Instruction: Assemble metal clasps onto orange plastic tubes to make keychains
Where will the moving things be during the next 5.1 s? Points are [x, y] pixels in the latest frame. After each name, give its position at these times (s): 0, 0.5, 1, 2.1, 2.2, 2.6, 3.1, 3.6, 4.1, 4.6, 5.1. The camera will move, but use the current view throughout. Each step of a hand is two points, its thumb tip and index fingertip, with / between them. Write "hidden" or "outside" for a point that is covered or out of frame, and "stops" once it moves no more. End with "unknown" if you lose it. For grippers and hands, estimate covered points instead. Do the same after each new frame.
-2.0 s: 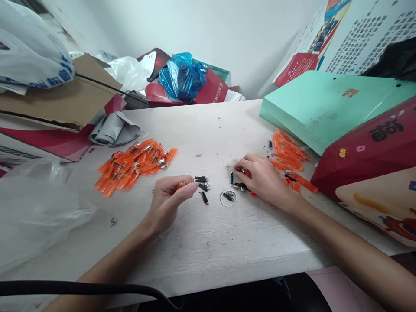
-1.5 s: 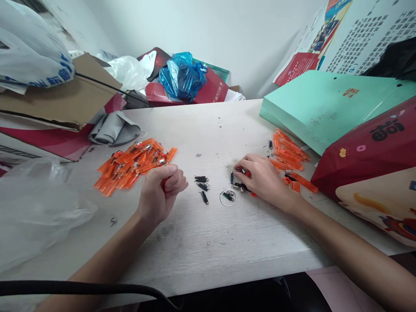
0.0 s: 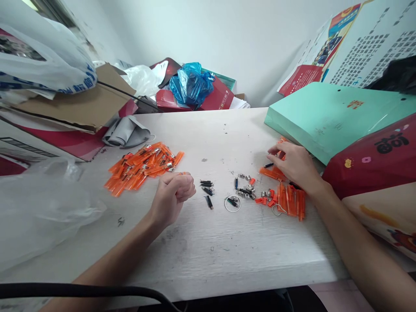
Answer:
translucent orange plastic tube: [177, 186] [177, 186] [181, 187] [188, 183] [188, 183] [189, 183] [205, 189] [206, 196] [204, 196] [208, 199] [210, 200]
small orange plastic cap: [252, 181] [252, 181] hidden [252, 182] [252, 181] [252, 181] [232, 187] [226, 195] [226, 193] stops
left hand: [193, 180]/[174, 195] [192, 171]/[176, 190] [195, 171]/[180, 191] [204, 179]/[186, 196] [203, 179]/[186, 197] [204, 178]/[187, 196] [223, 190]/[216, 199] [227, 198]/[220, 204] [226, 198]/[221, 199] [227, 200]/[223, 203] [226, 202]/[222, 206]
right hand: [271, 156]/[269, 155] [266, 156]/[265, 156] [243, 177]/[241, 174] [253, 181]/[252, 182] [252, 182]/[251, 184] [252, 183]/[254, 185] [235, 192]/[234, 190] [231, 201]/[226, 198] [228, 199]/[226, 195] stops

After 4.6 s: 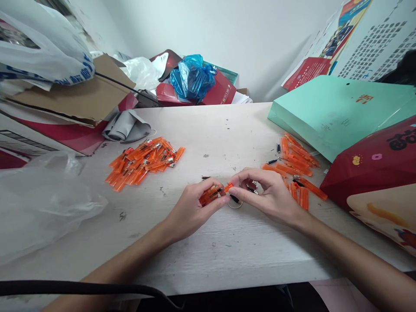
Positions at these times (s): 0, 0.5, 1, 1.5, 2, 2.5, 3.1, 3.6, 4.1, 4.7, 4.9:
translucent orange plastic tube: [209, 195] [211, 196] [214, 197] [214, 197] [214, 197] [214, 197] [215, 197] [212, 198] [203, 198] [193, 187] [190, 184]
left hand: [229, 196]/[225, 199] [228, 198]/[224, 203] [227, 198]/[214, 207] [226, 198]/[218, 206] [225, 200]/[226, 203] [224, 198]/[219, 207] [224, 198]/[218, 208] [224, 199]/[219, 208] [222, 195]/[200, 210] [206, 187]/[185, 201] [201, 185]/[182, 198]
right hand: [231, 192]/[231, 192] [231, 193]/[231, 193] [227, 197]/[228, 195] [227, 197]/[228, 194] [228, 197]/[229, 194] [227, 198]/[226, 194] [226, 198]/[225, 195] [227, 199]/[223, 195] [247, 168]/[242, 174] [249, 177]/[249, 176] [249, 176]/[249, 177]

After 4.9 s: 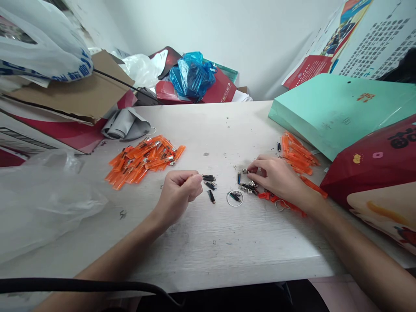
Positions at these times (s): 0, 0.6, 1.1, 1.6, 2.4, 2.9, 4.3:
translucent orange plastic tube: [191, 181] [182, 169] [176, 173] [179, 180] [191, 178] [200, 181] [200, 178]
left hand: [201, 183]/[182, 196] [201, 176]/[179, 187] [186, 170]/[175, 190] [192, 176]/[179, 193] [205, 172]/[188, 188] [209, 178]/[203, 190] [204, 180]/[214, 169]

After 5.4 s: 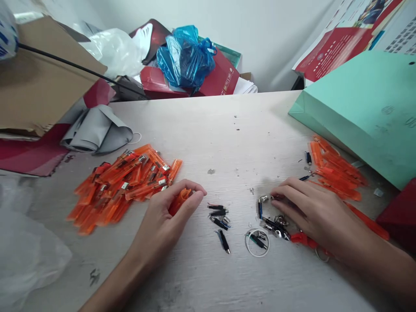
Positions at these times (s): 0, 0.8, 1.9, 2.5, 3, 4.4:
translucent orange plastic tube: [181, 199] [182, 199] [182, 197] [182, 203] [187, 208] [222, 252]
small black cylindrical insert: [309, 158] hidden hidden hidden hidden [257, 261]
left hand: [201, 191]/[201, 199] [192, 194]/[181, 217] [195, 193]/[188, 212] [200, 194]/[194, 212] [207, 202]/[205, 207] [253, 254]/[246, 249]
right hand: [277, 202]/[272, 200] [306, 168]/[304, 165] [305, 165]/[303, 162] [301, 168]/[299, 164] [297, 168]/[298, 169] [265, 276]/[257, 263]

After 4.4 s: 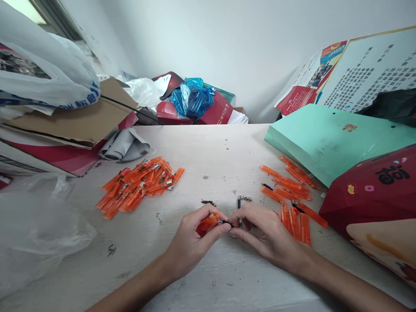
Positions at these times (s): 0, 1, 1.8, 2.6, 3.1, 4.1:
translucent orange plastic tube: [208, 224] [219, 224] [221, 226] [222, 227] [222, 227] [214, 232]
left hand: [227, 224]/[224, 224] [226, 228]/[228, 230] [228, 230]/[227, 236] [227, 230]/[229, 234] [227, 230]/[229, 233] [224, 235]/[218, 241]

